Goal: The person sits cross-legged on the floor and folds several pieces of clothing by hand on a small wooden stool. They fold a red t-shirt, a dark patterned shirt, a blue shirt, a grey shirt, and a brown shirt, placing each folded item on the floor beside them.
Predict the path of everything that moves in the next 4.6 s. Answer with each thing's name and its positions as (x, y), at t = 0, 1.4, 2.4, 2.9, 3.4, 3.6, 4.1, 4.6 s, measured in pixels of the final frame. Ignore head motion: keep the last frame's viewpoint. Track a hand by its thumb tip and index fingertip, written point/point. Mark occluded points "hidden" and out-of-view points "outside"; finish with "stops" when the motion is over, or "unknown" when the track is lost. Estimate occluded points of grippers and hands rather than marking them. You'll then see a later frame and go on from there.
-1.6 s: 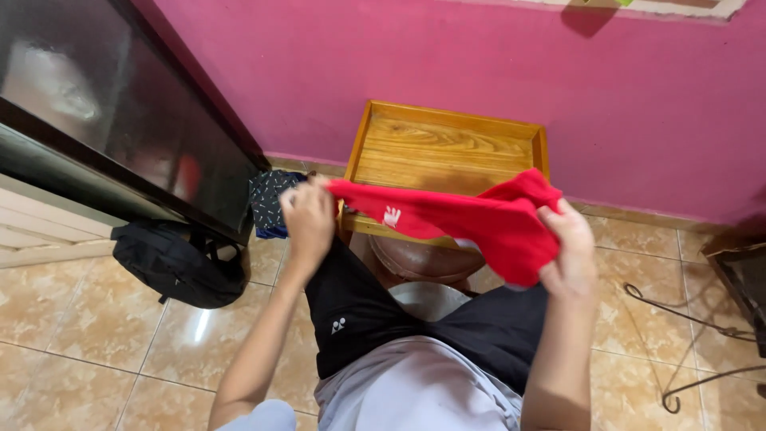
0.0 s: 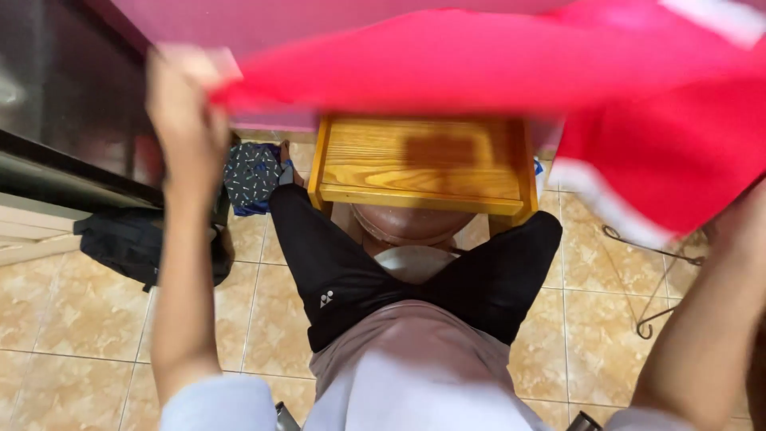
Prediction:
red t-shirt with white trim: (503, 78) (424, 144) (420, 128) (417, 151) (417, 130) (420, 137) (414, 137) (424, 131)
left hand: (205, 102)/(210, 96) (293, 182)/(292, 183) (269, 182)/(273, 176) (276, 225)/(276, 225) (292, 127)/(281, 126) (313, 149)/(307, 159) (287, 160)/(286, 168) (325, 146)/(328, 135)

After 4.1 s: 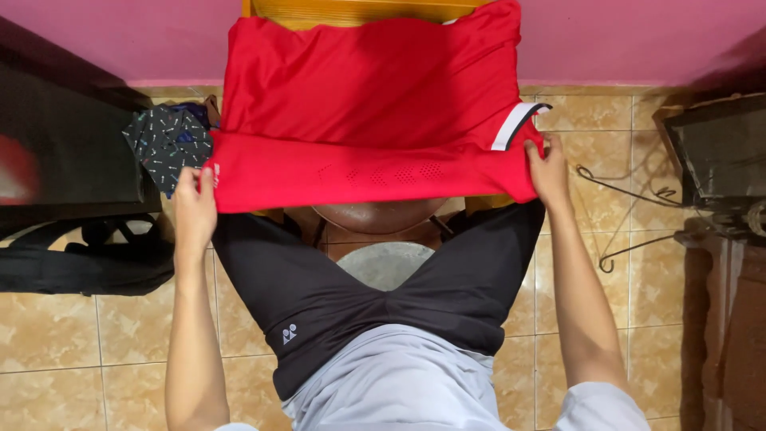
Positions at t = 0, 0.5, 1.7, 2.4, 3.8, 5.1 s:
red t-shirt with white trim: (373, 117) (387, 116) (399, 112) (408, 110) (377, 100) (371, 82)
left hand: (208, 169)/(209, 177) (254, 154)/(256, 137) (470, 145)/(461, 123) (466, 130)/(479, 124) (229, 13)/(230, 28) (206, 7)/(211, 1)
right hand: (528, 139)/(538, 133) (537, 100)/(535, 96) (554, 134)/(550, 142) (566, 128)/(562, 119) (534, 15)/outside outside

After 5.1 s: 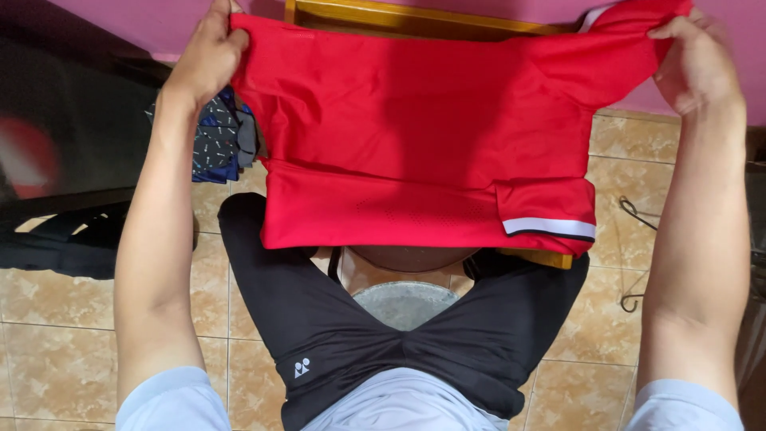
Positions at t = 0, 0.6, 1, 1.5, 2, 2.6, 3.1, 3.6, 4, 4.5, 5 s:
red t-shirt with white trim: (419, 138) (424, 178) (436, 193) (443, 205) (443, 207) (441, 194) (412, 174) (398, 196) (416, 204) (448, 209) (455, 195)
left hand: (239, 34)/(245, 27) (241, 164)/(238, 162) (287, 198)/(298, 176) (521, 210)/(529, 200) (481, 211)/(499, 200) (275, 155)/(269, 143) (244, 90)/(248, 97) (250, 142)/(262, 155) (270, 158)/(249, 140) (345, 257)/(340, 235) (344, 251)/(349, 233)
right hand: (648, 39)/(662, 20) (635, 160)/(639, 166) (610, 172)/(614, 166) (639, 194)/(637, 178) (620, 165)/(623, 154) (613, 185)/(625, 174) (532, 135)/(541, 119) (381, 179)/(381, 153) (315, 188)/(319, 154) (328, 203)/(326, 176) (374, 195)/(368, 179)

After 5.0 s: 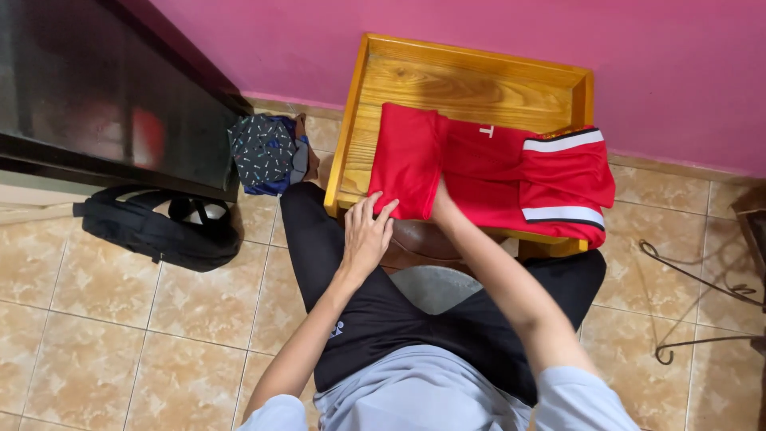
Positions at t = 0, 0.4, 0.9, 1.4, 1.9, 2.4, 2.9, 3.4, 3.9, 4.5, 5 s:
red t-shirt with white trim: (488, 174) (490, 177) (492, 178) (528, 191) (537, 188) (531, 182) (531, 181) (525, 178) (536, 176) (690, 206) (627, 185)
left hand: (391, 219)/(398, 201) (399, 214)/(403, 198) (390, 170)/(371, 163) (489, 174)/(476, 170) (462, 182)/(447, 188) (450, 175)/(436, 166) (516, 176)/(512, 166) (638, 284)/(613, 295) outside (495, 201)/(497, 210) (273, 216)/(273, 215)
right hand: (420, 175)/(415, 163) (432, 184)/(427, 180) (397, 215)/(425, 175) (438, 209)/(448, 194) (473, 219)/(473, 219) (452, 241)/(487, 198) (525, 218)/(533, 225) (463, 206)/(491, 168) (509, 183)/(514, 155) (739, 215)/(745, 195) (677, 199)/(675, 200)

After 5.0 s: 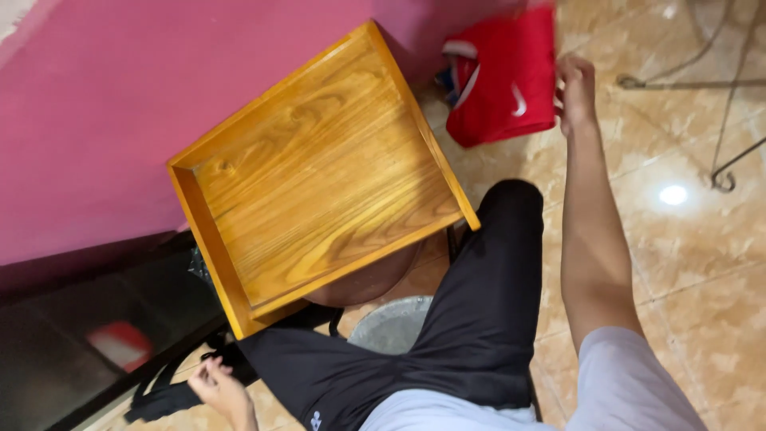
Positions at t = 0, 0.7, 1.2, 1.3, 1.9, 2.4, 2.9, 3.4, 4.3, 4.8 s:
red t-shirt with white trim: (503, 81) hidden hidden hidden hidden hidden hidden hidden (440, 171) (440, 171)
dark shirt with arrow pattern: (200, 265) (200, 265) (200, 265) (200, 265) (200, 265) (216, 272) (163, 334) outside outside (149, 414)
left hand: (207, 363)/(207, 361) (239, 329)/(237, 326) (275, 292)/(277, 293) (270, 287)/(267, 287) (253, 270)/(251, 267) (256, 267)/(250, 264) (194, 314)/(189, 314) (92, 415)/(105, 406) (174, 422)/(169, 385) outside/(26, 388)
right hand: (562, 61)/(565, 59) (344, 215)/(338, 205) (283, 260)/(279, 253) (285, 256)/(280, 249) (278, 252)/(280, 240) (278, 253)/(277, 241) (278, 254)/(270, 245) (264, 277)/(256, 273) (126, 401)/(123, 368) (319, 285)/(322, 282)

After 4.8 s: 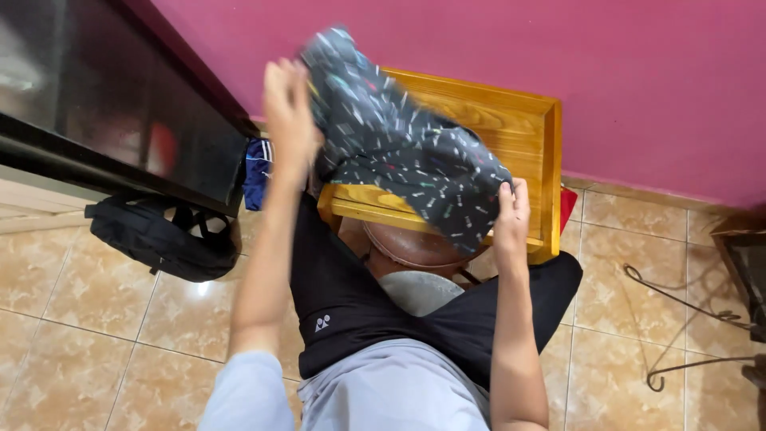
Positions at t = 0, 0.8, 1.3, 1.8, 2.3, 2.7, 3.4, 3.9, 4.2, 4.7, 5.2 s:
dark shirt with arrow pattern: (401, 150) (472, 163) (484, 153) (547, 48) (440, 136) (441, 150) (449, 134) (450, 115) (447, 107) (450, 125) (448, 108)
left hand: (299, 66)/(297, 76) (343, 185)/(332, 169) (296, 116)/(288, 114) unknown
right hand: (498, 183)/(488, 188) (549, 145)/(569, 117) (644, 118)/(683, 103) outside (548, 262)/(582, 254) (555, 285)/(557, 283) (597, 180)/(613, 170) (562, 193)/(573, 201) (564, 203)/(585, 204) (565, 98)/(570, 106) (596, 130)/(613, 121)

